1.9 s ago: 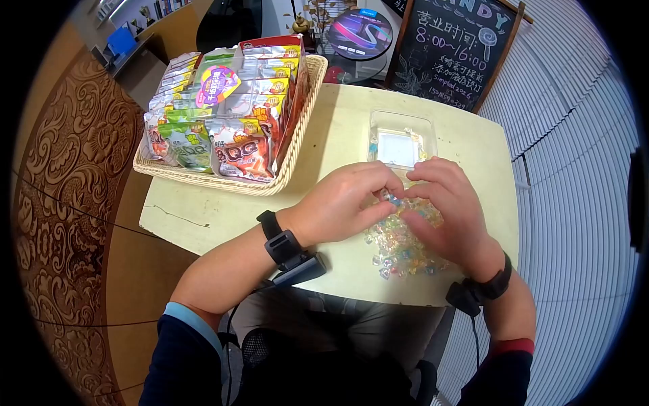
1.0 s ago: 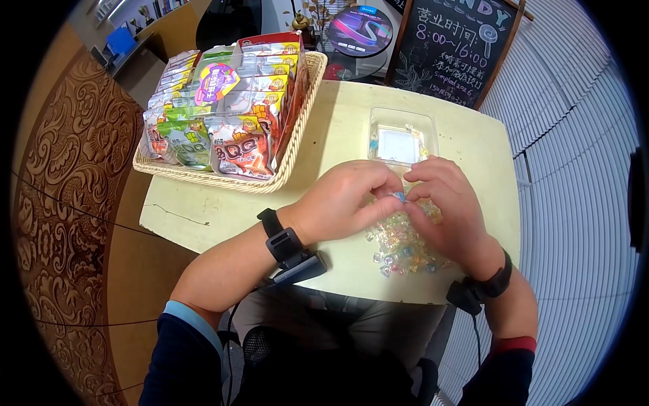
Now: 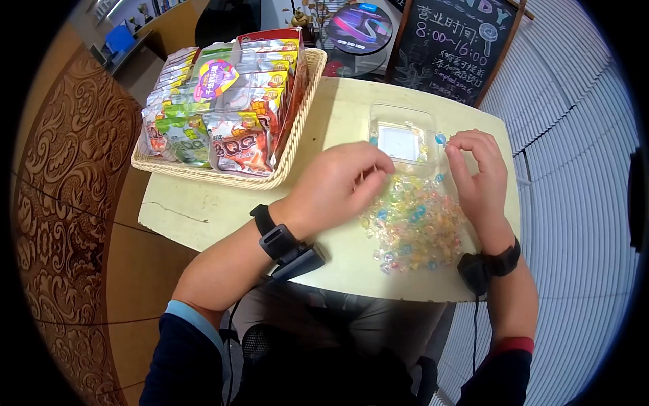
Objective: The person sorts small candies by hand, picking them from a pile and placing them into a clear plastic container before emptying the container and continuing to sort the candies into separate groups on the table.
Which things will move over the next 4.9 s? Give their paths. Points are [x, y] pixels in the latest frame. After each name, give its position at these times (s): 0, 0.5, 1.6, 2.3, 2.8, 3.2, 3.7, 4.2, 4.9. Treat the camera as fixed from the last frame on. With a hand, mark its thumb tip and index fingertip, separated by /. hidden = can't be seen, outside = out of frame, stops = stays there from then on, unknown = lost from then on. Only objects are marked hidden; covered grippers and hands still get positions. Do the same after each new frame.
blue wrapped candy: [440, 139] hidden [428, 150] stops
blue wrapped candy: [439, 178] [439, 178] [439, 178] [439, 178] [439, 178] [439, 178] [440, 167] [431, 167] hidden
left hand: [377, 172]/[385, 160] [387, 213]/[400, 195] [391, 187]/[391, 176] [388, 182]/[394, 163] [368, 161]/[372, 136] [356, 143]/[352, 136] [390, 186]/[387, 160] [405, 229]/[410, 160] [371, 171]/[382, 132]
right hand: [448, 148]/[452, 145] [434, 149]/[436, 142] [409, 200]/[417, 178] [431, 171]/[437, 164] [447, 152]/[448, 141] [452, 167]/[444, 157] [443, 171]/[443, 163] [434, 173]/[432, 165] [420, 218]/[417, 184]

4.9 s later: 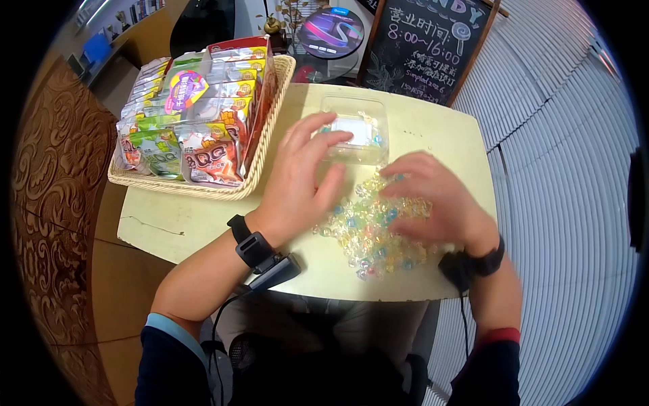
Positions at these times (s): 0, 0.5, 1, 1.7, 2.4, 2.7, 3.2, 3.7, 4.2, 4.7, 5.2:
clear plastic container: [355, 129] [358, 131] [389, 123] [385, 124] [341, 118] [332, 111] [334, 118] [344, 117] [321, 111] stops
pile of small wrapped candies: [377, 225] [377, 225] [377, 225] [377, 225] [377, 225] [377, 225] [377, 225] [377, 225] [384, 195] [393, 187] [392, 180]
blue wrapped candy: [376, 141] [376, 141] [412, 157] hidden hidden hidden hidden hidden hidden hidden hidden
left hand: [341, 176]/[350, 136] [332, 151]/[333, 144] [333, 162]/[329, 106] [352, 167]/[340, 122] [314, 140]/[310, 116] [314, 134]/[301, 114] [316, 123]/[291, 109] [324, 143]/[324, 118] [333, 152]/[338, 134] [348, 180]/[352, 142] [375, 223]/[363, 143]
right hand: [392, 219]/[387, 187] [378, 209]/[384, 162] [410, 164]/[437, 100] [407, 176]/[440, 105] [399, 181]/[392, 148] [391, 191]/[380, 162] [387, 194]/[378, 167] [387, 226]/[375, 182] [347, 275]/[327, 241] [414, 172]/[419, 131] [400, 224]/[428, 158]

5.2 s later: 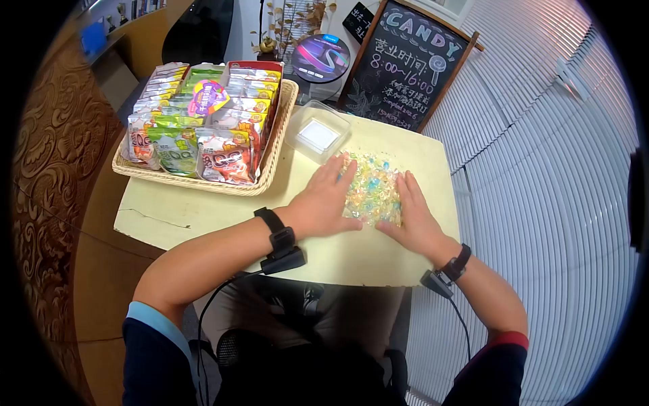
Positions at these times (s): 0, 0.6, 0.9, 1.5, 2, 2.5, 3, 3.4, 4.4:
pile of small wrapped candies: [372, 189] [376, 165] [358, 170] stops
blue wrapped candy: hidden hidden hidden hidden [397, 167] [420, 165] hidden hidden hidden
left hand: [357, 223]/[350, 159] [372, 192]/[370, 144] [391, 298]/[407, 285] [344, 209]/[341, 196] [357, 258]/[350, 254] [356, 242]/[353, 237] stops
right hand: [377, 225]/[401, 173] [384, 158]/[387, 140] [369, 130]/[362, 128] [393, 174]/[392, 173] [408, 171]/[401, 162] [417, 167]/[418, 158] [395, 173]/[395, 168] [405, 162]/[404, 164] [417, 163]/[408, 151]

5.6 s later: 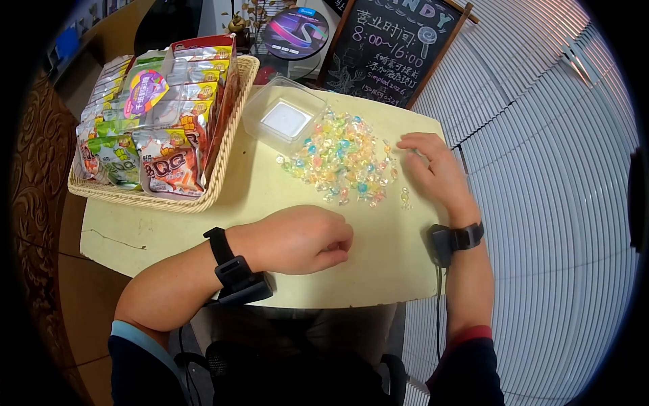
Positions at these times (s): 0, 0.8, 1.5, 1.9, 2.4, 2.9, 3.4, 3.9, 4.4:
right hand: [410, 156]/[406, 149] [396, 172]/[388, 160] [412, 151]/[415, 147] [386, 159]/[383, 135] [392, 158]/[384, 140] [390, 158]/[382, 137] [416, 143]/[412, 125] [431, 143]/[430, 138] [437, 148]/[439, 145]

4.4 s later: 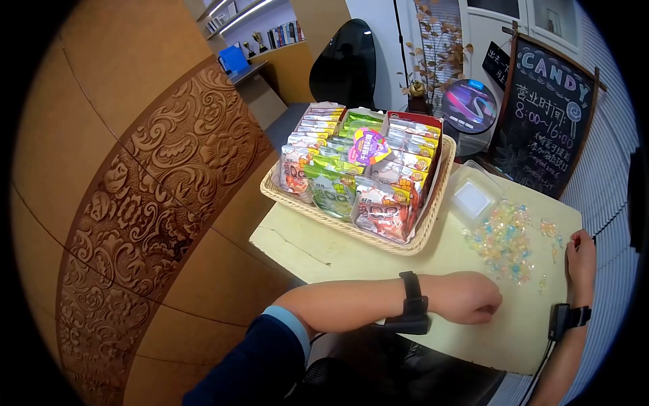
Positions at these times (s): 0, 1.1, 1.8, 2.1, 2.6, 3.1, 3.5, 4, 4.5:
right hand: [574, 240]/[576, 238] [554, 250]/[557, 253] [537, 281]/[539, 262] [547, 273]/[551, 257] [541, 262]/[543, 249] [561, 245]/[564, 241] [562, 246]/[566, 239] [559, 242]/[564, 234] [561, 241]/[566, 244]

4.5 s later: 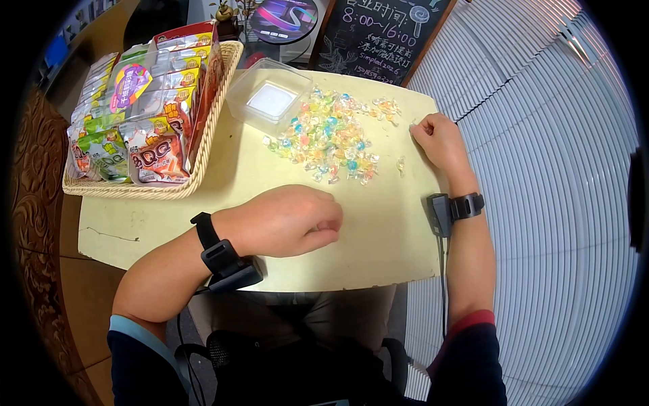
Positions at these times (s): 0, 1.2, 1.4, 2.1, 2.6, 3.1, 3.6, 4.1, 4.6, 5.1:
pink wrapped candy: hidden hidden hidden hidden hidden hidden [426, 135] [405, 153] [400, 155] hidden
left hand: [330, 234]/[326, 229] [306, 166]/[311, 127] [309, 172]/[312, 130] [310, 177]/[312, 134] [311, 178]/[313, 135] unknown
right hand: [414, 126]/[422, 128] [400, 158]/[402, 154] [396, 156]/[399, 151] [437, 124]/[434, 119] [417, 140]/[416, 123] [415, 138]/[416, 125] [427, 136]/[430, 130] [417, 138]/[412, 133] [402, 160]/[396, 147] [410, 129]/[412, 122]

